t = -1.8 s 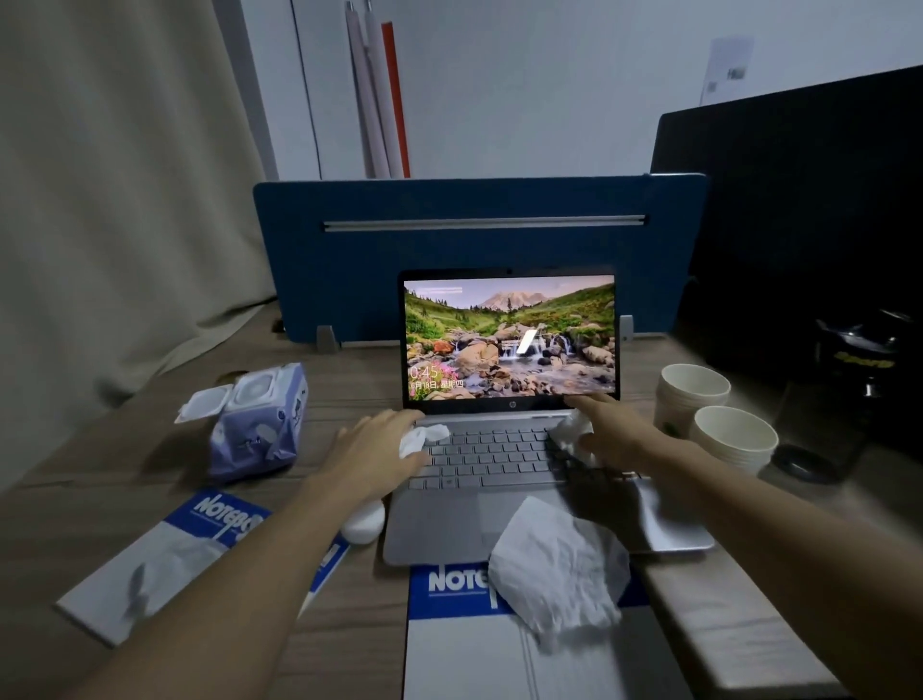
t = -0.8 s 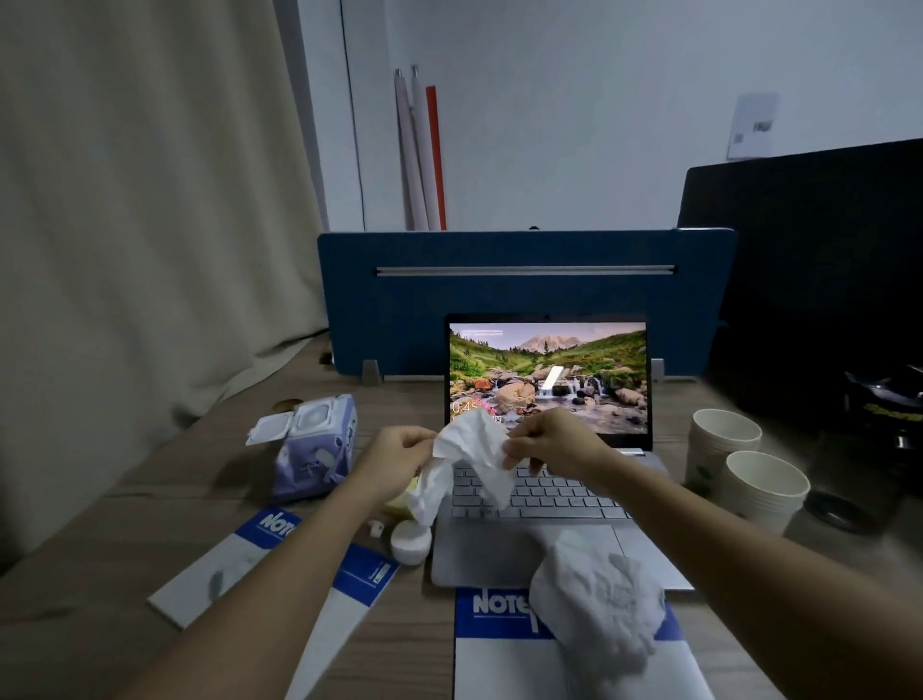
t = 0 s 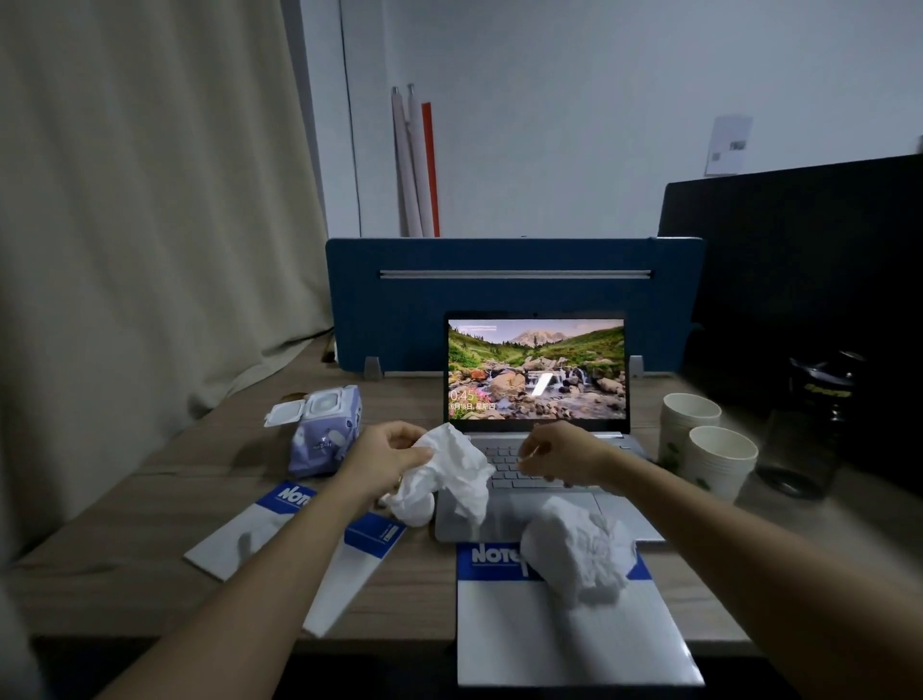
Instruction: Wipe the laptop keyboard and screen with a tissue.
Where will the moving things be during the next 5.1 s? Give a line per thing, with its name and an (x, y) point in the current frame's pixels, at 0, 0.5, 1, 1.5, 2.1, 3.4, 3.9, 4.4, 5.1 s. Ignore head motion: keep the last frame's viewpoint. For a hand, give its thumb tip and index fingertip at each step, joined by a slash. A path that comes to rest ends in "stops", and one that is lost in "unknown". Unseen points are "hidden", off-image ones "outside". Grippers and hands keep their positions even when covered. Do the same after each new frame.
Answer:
white tissue: (440, 473) (459, 499) (444, 477) (429, 477) (317, 463) (296, 487) (403, 483) (571, 535) outside
white tissue: (464, 473) (485, 502) hidden hidden hidden hidden hidden hidden hidden
white tissue: (578, 548) (581, 545) (528, 495) (446, 461) hidden hidden hidden hidden hidden
white tissue: (278, 538) (278, 538) (278, 538) (278, 538) (278, 538) (324, 464) hidden hidden hidden
left hand: (430, 450)/(431, 438) (442, 478)/(457, 473) (426, 420)/(442, 448) (419, 455)/(416, 450) (278, 457)/(268, 454) (252, 462)/(268, 472) (378, 480)/(379, 467) (563, 509)/(549, 467) outside
right hand: (520, 466)/(521, 461) (590, 543)/(583, 501) (546, 467)/(542, 470) (469, 441)/(470, 445) (398, 452)/(395, 456) (357, 470)/(351, 459) (452, 475)/(432, 448) (583, 558)/(573, 460) outside

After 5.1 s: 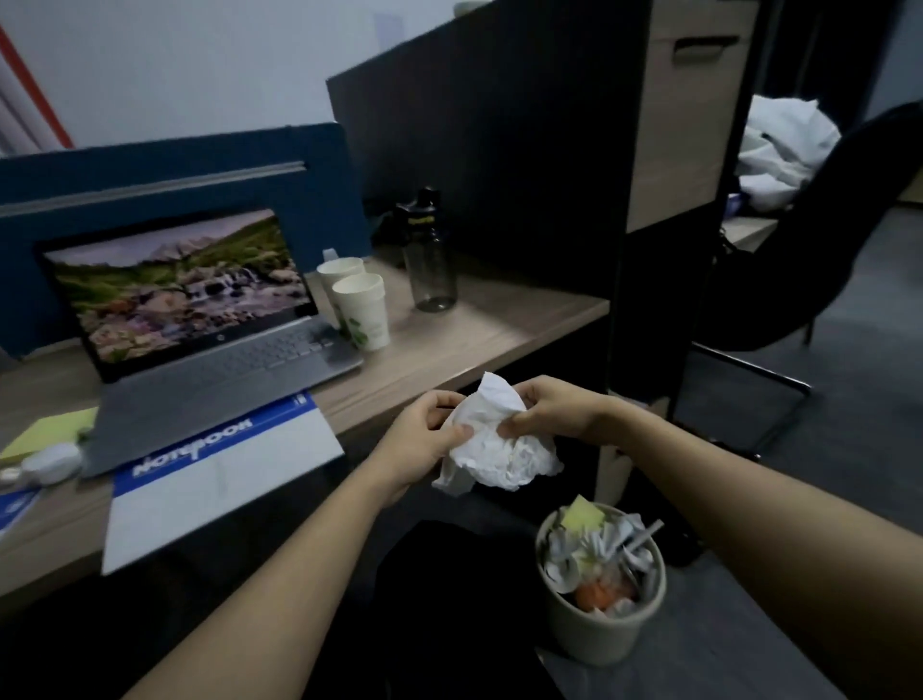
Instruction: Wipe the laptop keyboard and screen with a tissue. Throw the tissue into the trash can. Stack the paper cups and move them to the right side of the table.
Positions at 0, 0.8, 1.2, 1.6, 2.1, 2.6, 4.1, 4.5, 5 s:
white tissue: (493, 437) (584, 546) (607, 560) (598, 571) (598, 571) (598, 571) hidden hidden hidden
left hand: (470, 429)/(467, 408) (554, 530)/(552, 520) (578, 540)/(575, 529) (560, 523)/(560, 515) (525, 490)/(526, 480) (431, 431)/(429, 416) (385, 337)/(411, 343) (339, 318)/(355, 320) (341, 309)/(329, 291)
right hand: (502, 435)/(493, 426) (586, 526)/(590, 527) (605, 537)/(616, 520) (613, 543)/(619, 521) (566, 505)/(567, 496) (451, 426)/(454, 426) (403, 328)/(411, 330) (399, 323)/(406, 323) (382, 299)/(394, 280)

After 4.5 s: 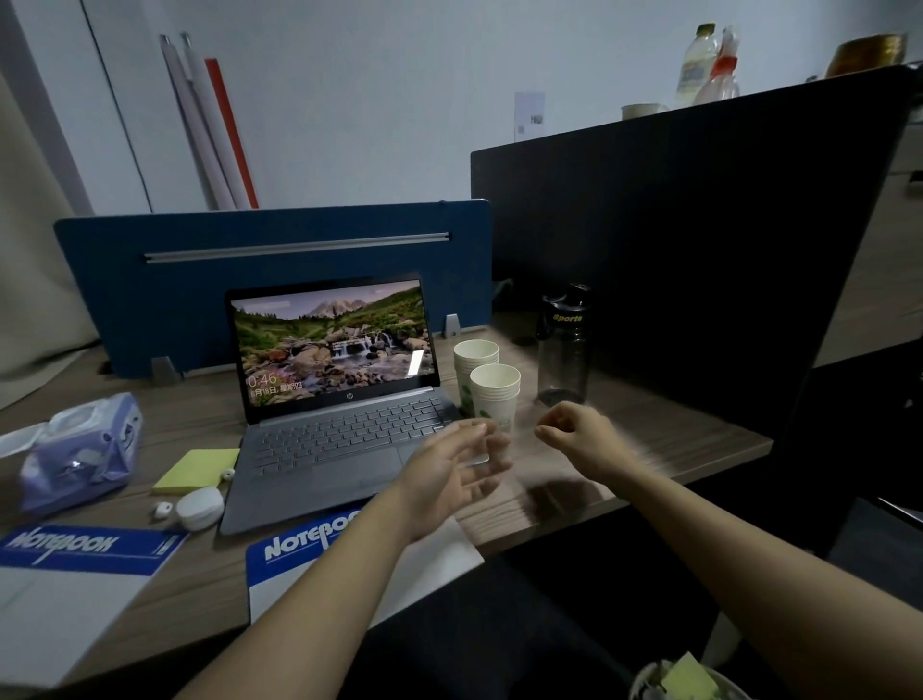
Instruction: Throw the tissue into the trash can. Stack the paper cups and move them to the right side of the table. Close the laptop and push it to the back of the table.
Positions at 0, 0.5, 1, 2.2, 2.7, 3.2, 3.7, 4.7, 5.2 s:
stack of paper cups: (495, 397) (495, 397) (503, 349) (477, 358) stops
silver HP laptop: (348, 401) (348, 401) (348, 401) (348, 401) (348, 401) (348, 401) (356, 402) (367, 437) (363, 426)
left hand: (487, 428)/(500, 428) (476, 401)/(463, 376) (477, 346)/(481, 327) (455, 371)/(455, 352) (365, 335)/(367, 317) (285, 314)/(281, 274) (286, 313)/(282, 279) (303, 444)/(298, 414) (307, 475)/(311, 443)
right hand: (535, 429)/(540, 429) (517, 397)/(528, 375) (510, 333)/(522, 308) (481, 362)/(492, 332) (440, 317)/(454, 286) (334, 315)/(335, 268) (333, 312)/(330, 277) (362, 422)/(354, 406) (373, 458)/(357, 432)

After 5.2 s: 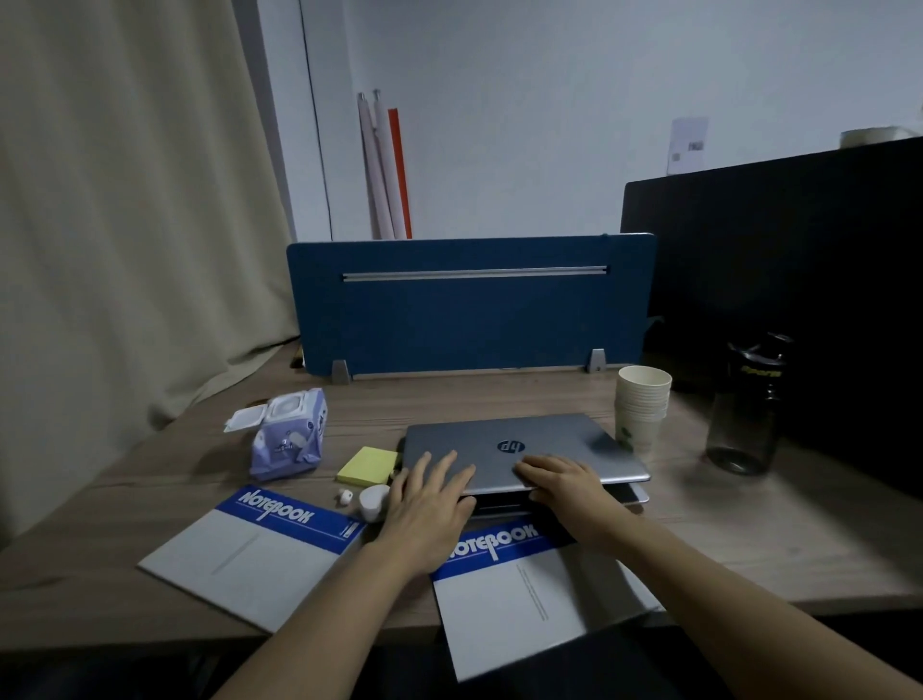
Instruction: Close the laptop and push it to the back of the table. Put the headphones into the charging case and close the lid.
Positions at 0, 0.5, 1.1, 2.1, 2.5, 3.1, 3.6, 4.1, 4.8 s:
silver HP laptop: (515, 452) (513, 452) (502, 433) (496, 390) stops
white earbud charging case: (374, 502) (374, 502) (374, 502) hidden hidden hidden (377, 502) (384, 464) (399, 439)
left hand: (469, 492)/(471, 460) (484, 505)/(467, 460) (491, 494)/(463, 443) (468, 417)/(469, 397) (465, 421)/(463, 399) (455, 465)/(449, 448) (375, 511)/(364, 469) (388, 468)/(383, 443) (404, 445)/(398, 423)
right hand: (527, 487)/(512, 457) (523, 497)/(512, 465) (516, 472)/(509, 453) (501, 418)/(500, 399) (507, 417)/(505, 406) (522, 478)/(522, 475) (480, 506)/(488, 495) (440, 465)/(444, 466) (412, 434)/(407, 428)

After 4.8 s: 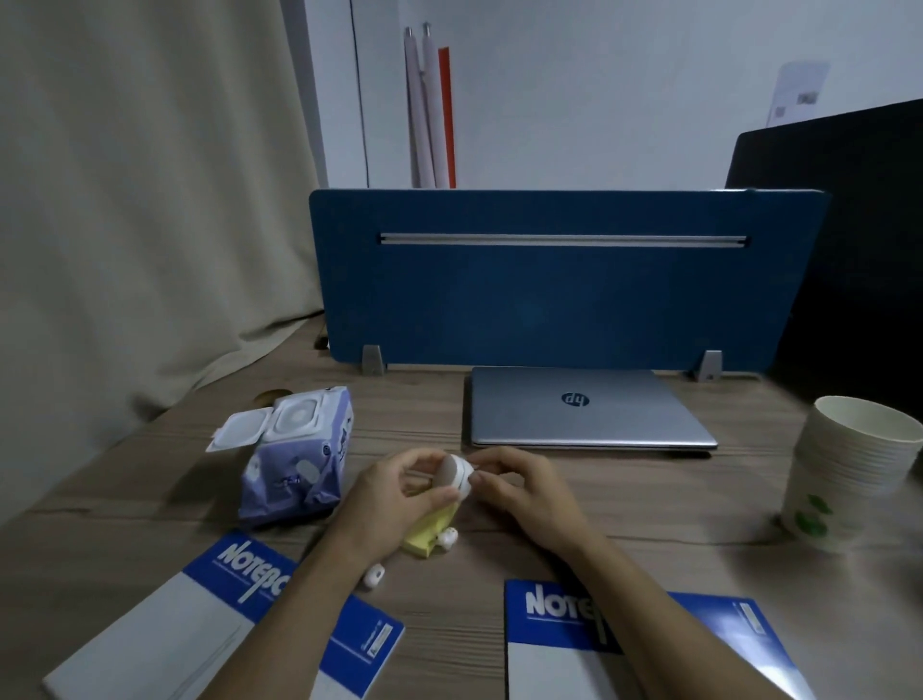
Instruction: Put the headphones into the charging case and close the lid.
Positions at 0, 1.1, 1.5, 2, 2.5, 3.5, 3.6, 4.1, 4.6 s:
white earbud charging case: (453, 476) (418, 486) (413, 485) (440, 494) (424, 476) (387, 484) (394, 490) (413, 500) (418, 503)
white earbud: (447, 538) (447, 537) (448, 527) (461, 491) (438, 484) hidden hidden hidden hidden
white earbud: (374, 576) (374, 576) (374, 576) (374, 576) (374, 576) (399, 541) (418, 509) (438, 496) (421, 514)
left hand: (462, 492)/(454, 456) (396, 447)/(403, 452) (390, 446)/(397, 449) (423, 454)/(433, 454) (400, 438)/(410, 446) (360, 451)/(369, 451) (367, 457)/(376, 457) (388, 468)/(397, 465) (391, 472)/(403, 463)
right hand: (473, 473)/(464, 460) (446, 533)/(446, 514) (446, 532)/(447, 522) (464, 497)/(450, 479) (462, 493)/(455, 487) (394, 532)/(403, 530) (415, 507)/(422, 511) (428, 507)/(424, 485) (428, 499)/(410, 478)

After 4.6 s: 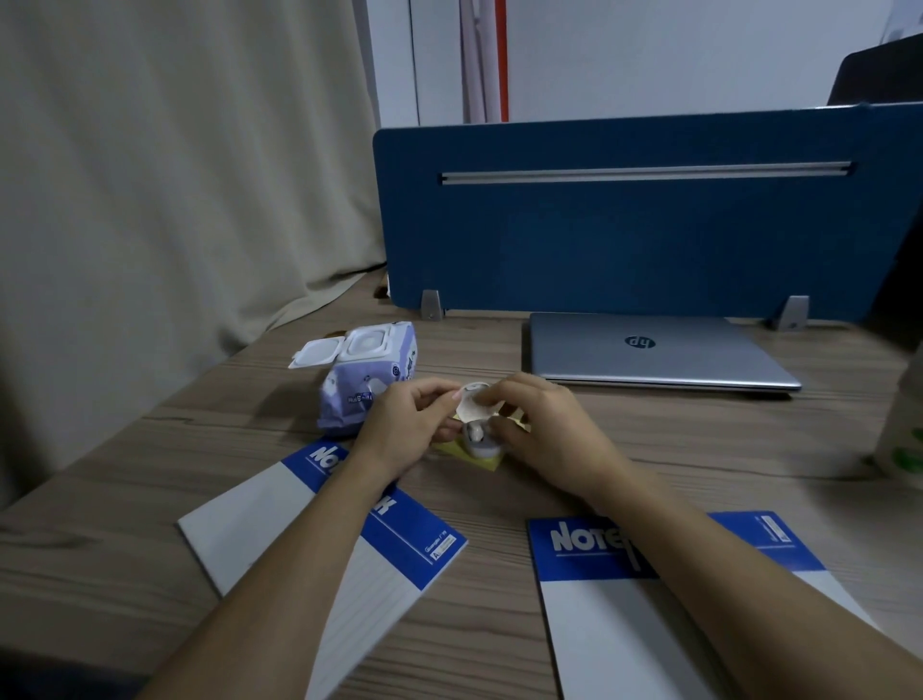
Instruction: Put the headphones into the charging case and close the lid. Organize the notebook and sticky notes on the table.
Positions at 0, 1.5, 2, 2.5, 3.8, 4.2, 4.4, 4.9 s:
white earbud charging case: (480, 427) (532, 397) (529, 397) (532, 397) (564, 401) (623, 389) (611, 386) (626, 408)
purple wet wipes pack: (366, 369) (368, 376) (381, 370) (380, 362) (369, 351) stops
yellow sticky note pad: (470, 452) (470, 452) (470, 452) (470, 452) (495, 437) (586, 425) (595, 434) (595, 434)
blue and white notebook: (322, 551) (322, 551) (322, 551) (322, 551) (322, 551) (322, 551) (322, 551) (363, 544)
left hand: (456, 394)/(467, 387) (312, 345)/(304, 353) (396, 359)/(384, 330) (392, 375)/(372, 331) (476, 455)/(477, 409) (537, 427)/(549, 409) (503, 417)/(518, 392) (302, 548)/(303, 471)
right hand: (493, 417)/(476, 397) (518, 395)/(525, 390) (516, 388)/(519, 385) (519, 389)/(523, 376) (553, 406)/(546, 379) (619, 383)/(606, 381) (597, 377)/(579, 367) (492, 493)/(484, 460)

